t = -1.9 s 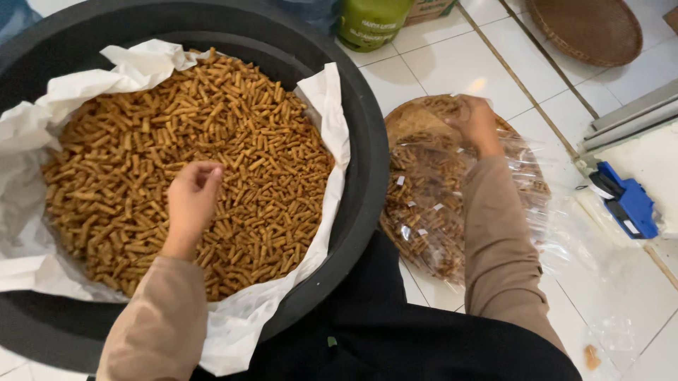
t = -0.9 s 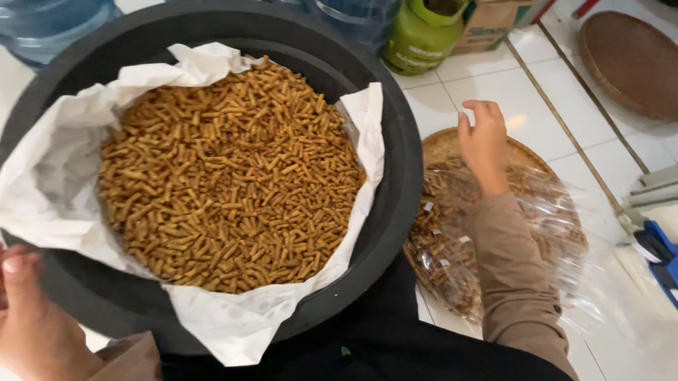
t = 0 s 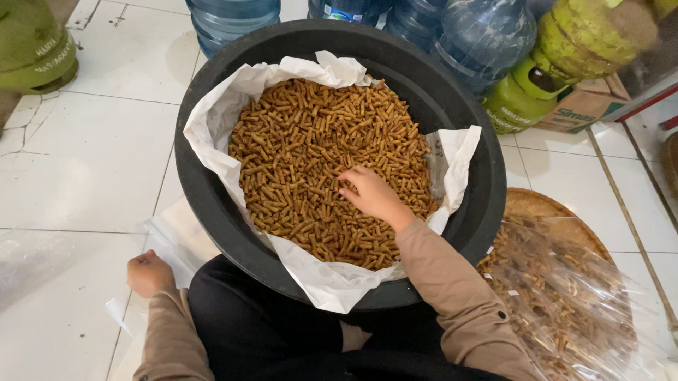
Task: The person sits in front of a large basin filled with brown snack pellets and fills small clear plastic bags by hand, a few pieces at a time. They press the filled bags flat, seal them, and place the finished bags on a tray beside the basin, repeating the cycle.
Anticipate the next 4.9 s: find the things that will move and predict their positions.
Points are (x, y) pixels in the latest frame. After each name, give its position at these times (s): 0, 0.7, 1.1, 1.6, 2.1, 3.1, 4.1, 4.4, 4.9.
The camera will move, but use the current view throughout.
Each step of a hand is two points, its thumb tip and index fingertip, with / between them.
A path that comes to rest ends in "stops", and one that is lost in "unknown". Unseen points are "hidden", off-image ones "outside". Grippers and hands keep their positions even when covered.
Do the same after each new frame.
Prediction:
small clear plastic snack bag: (132, 302) (136, 168) (353, 138) (361, 142) (354, 146) (373, 119) (280, 111) (303, 120) (308, 115)
left hand: (147, 248)/(149, 254) (126, 164)/(89, 154) (348, 103)/(347, 99) (374, 159)/(348, 139) (364, 169)/(343, 133) (378, 148)/(386, 140) (211, 104)/(226, 93) (236, 104)/(262, 94) (249, 110)/(268, 111)
right hand: (342, 192)/(341, 180) (345, 182)/(344, 169) (397, 135)/(401, 129) (377, 155)/(369, 148) (378, 156)/(369, 151) (371, 150)/(367, 122) (304, 167)/(298, 150) (287, 117)/(269, 103) (278, 222)/(257, 199)

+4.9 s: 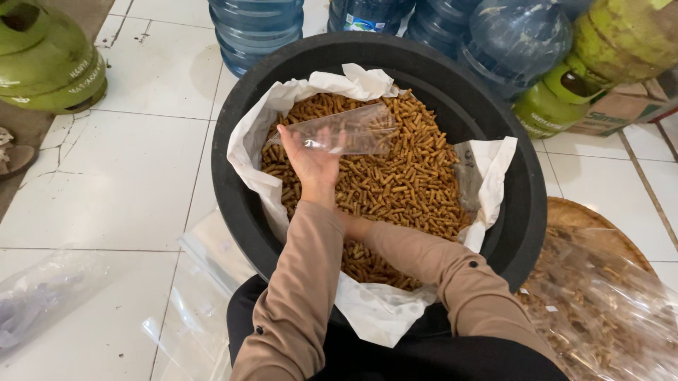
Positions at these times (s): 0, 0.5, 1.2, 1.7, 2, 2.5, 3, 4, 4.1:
small clear plastic snack bag: (339, 131) (338, 133) (347, 131) (326, 124) (329, 129) (330, 134) (341, 139) (338, 138) (337, 146)
left hand: (282, 129)/(297, 127) (292, 141)/(309, 135) (304, 145)/(328, 137) (288, 139)/(311, 124) (280, 133)/(305, 121) (283, 134)/(309, 120) (292, 150)/(311, 142) (280, 146)/(307, 129) (281, 140)/(304, 125)
right hand: (308, 239)/(287, 216) (390, 256)/(379, 252) (369, 114)/(356, 107) (387, 69)/(387, 62) (311, 229)/(300, 201) (383, 288)/(361, 269) (417, 165)/(409, 148) (408, 93)/(405, 97) (405, 122)/(406, 124)

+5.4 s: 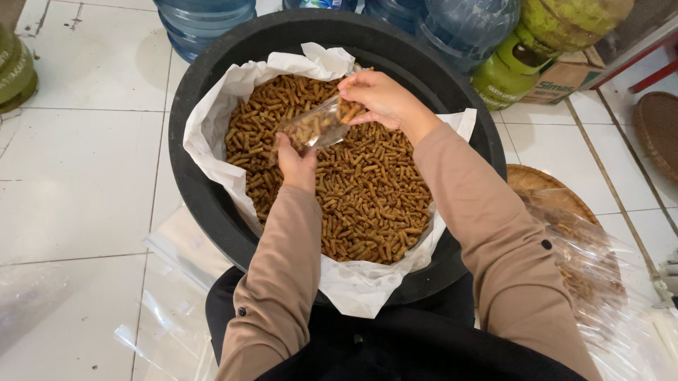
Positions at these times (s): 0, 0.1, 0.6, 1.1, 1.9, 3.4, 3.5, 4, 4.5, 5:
small clear plastic snack bag: (315, 126) (317, 124) (338, 117) (381, 136) (315, 122) (326, 126) (331, 129) (487, 133) (527, 199) (530, 199)
left hand: (273, 127)/(287, 120) (272, 131)/(284, 121) (299, 117)/(319, 107) (344, 131)/(363, 128) (276, 123)/(287, 115) (290, 128)/(300, 123) (295, 128)/(306, 123) (365, 155)/(371, 154) (329, 142)/(331, 140) (313, 128)/(313, 117)
right hand: (341, 92)/(336, 89) (340, 92)/(336, 87) (358, 149)/(346, 108) (397, 168)/(391, 129) (374, 246)/(375, 244) (387, 116)/(389, 103) (385, 124)/(384, 117) (502, 160)/(513, 119) (516, 202)/(518, 180) (538, 184)/(542, 174)

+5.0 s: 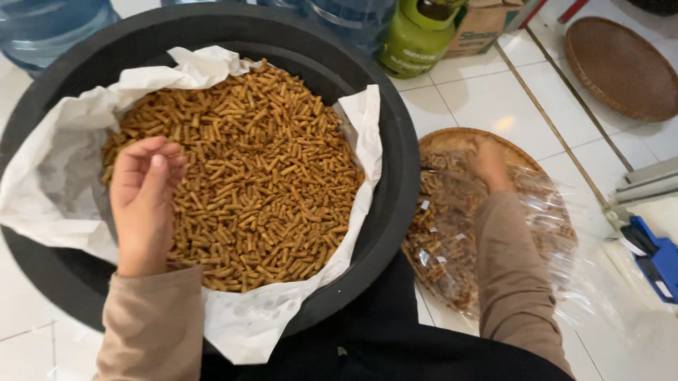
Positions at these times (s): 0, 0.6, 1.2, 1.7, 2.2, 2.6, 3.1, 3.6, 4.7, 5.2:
small clear plastic snack bag: hidden hidden (97, 380) outside (180, 113) (175, 157) (182, 136) (242, 118) (226, 143) (191, 128)
left hand: (158, 161)/(157, 147) (103, 320)/(17, 366) (80, 363)/(69, 369) outside (202, 124)/(179, 117) (233, 146)/(212, 140) (185, 155)/(164, 131) (239, 143)/(269, 127) (127, 145)/(177, 131) (123, 155)/(161, 134)
right hand: (465, 147)/(467, 136) (246, 186)/(237, 168) (258, 201)/(251, 183) (256, 193)/(249, 176) (258, 133)/(250, 115) (241, 164)/(233, 156) (232, 183)/(203, 164) (247, 147)/(233, 109) (104, 184)/(121, 156) (229, 273)/(206, 251)

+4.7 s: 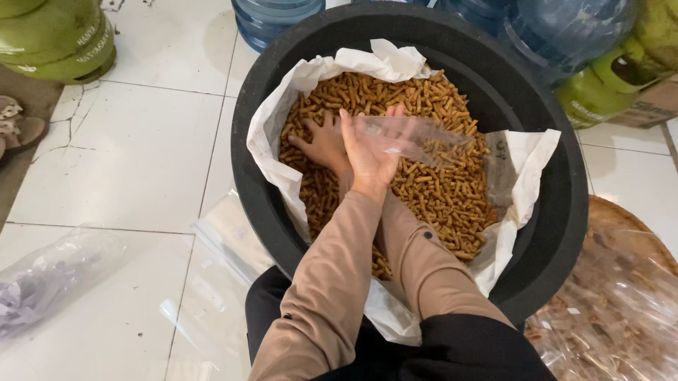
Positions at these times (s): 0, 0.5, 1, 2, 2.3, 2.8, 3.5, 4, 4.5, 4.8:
small clear plastic snack bag: (408, 140) (375, 114) (375, 117) (389, 112) (375, 103) (393, 107) (369, 115) (377, 119) (382, 126) (383, 122)
left hand: (339, 115)/(360, 113) (320, 120)/(341, 110) (324, 121)/(345, 113) (338, 124)/(363, 112) (329, 125)/(349, 110) (332, 107)/(350, 95) (314, 117)/(340, 103) (324, 126)/(341, 117) (338, 129)/(359, 122) (335, 130)/(355, 122)
right hand: (287, 137)/(302, 118) (343, 252)/(328, 224) (432, 231)/(419, 223) (427, 91)/(413, 81) (427, 108)/(425, 95) (391, 142)/(394, 119) (364, 259)/(354, 221) (416, 236)/(403, 219) (421, 125)/(422, 98) (419, 114)/(415, 93)

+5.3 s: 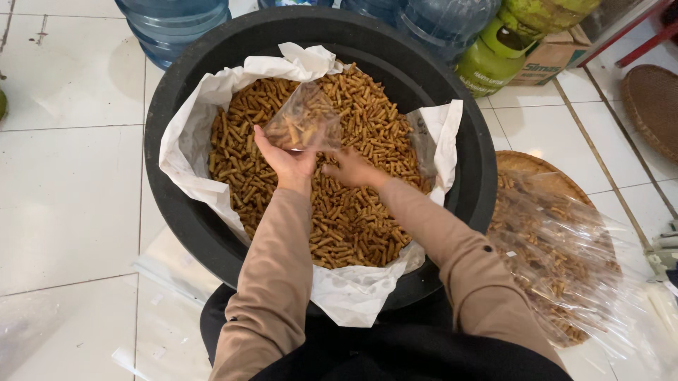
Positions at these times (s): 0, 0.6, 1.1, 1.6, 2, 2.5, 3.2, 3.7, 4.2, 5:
small clear plastic snack bag: (303, 121) (304, 121) (307, 120) (307, 121) (315, 120) (343, 144) (615, 185) (556, 199) hidden hidden
left hand: (256, 130)/(280, 114) (253, 135)/(276, 119) (257, 139)/(275, 127) (255, 136)/(276, 118) (272, 126)/(290, 106) (334, 132)/(342, 129) (317, 158)/(305, 147) (289, 160)/(278, 146) (151, 231)/(92, 236) (154, 295)/(105, 319)
right hand: (322, 170)/(328, 149) (365, 241)/(349, 235) (357, 55)/(362, 50) (356, 91)/(359, 74) (370, 129)/(361, 122) (359, 177)/(359, 130) (628, 170)/(625, 167) (567, 188)/(579, 181) (451, 142)/(464, 124) (341, 205)/(334, 182)

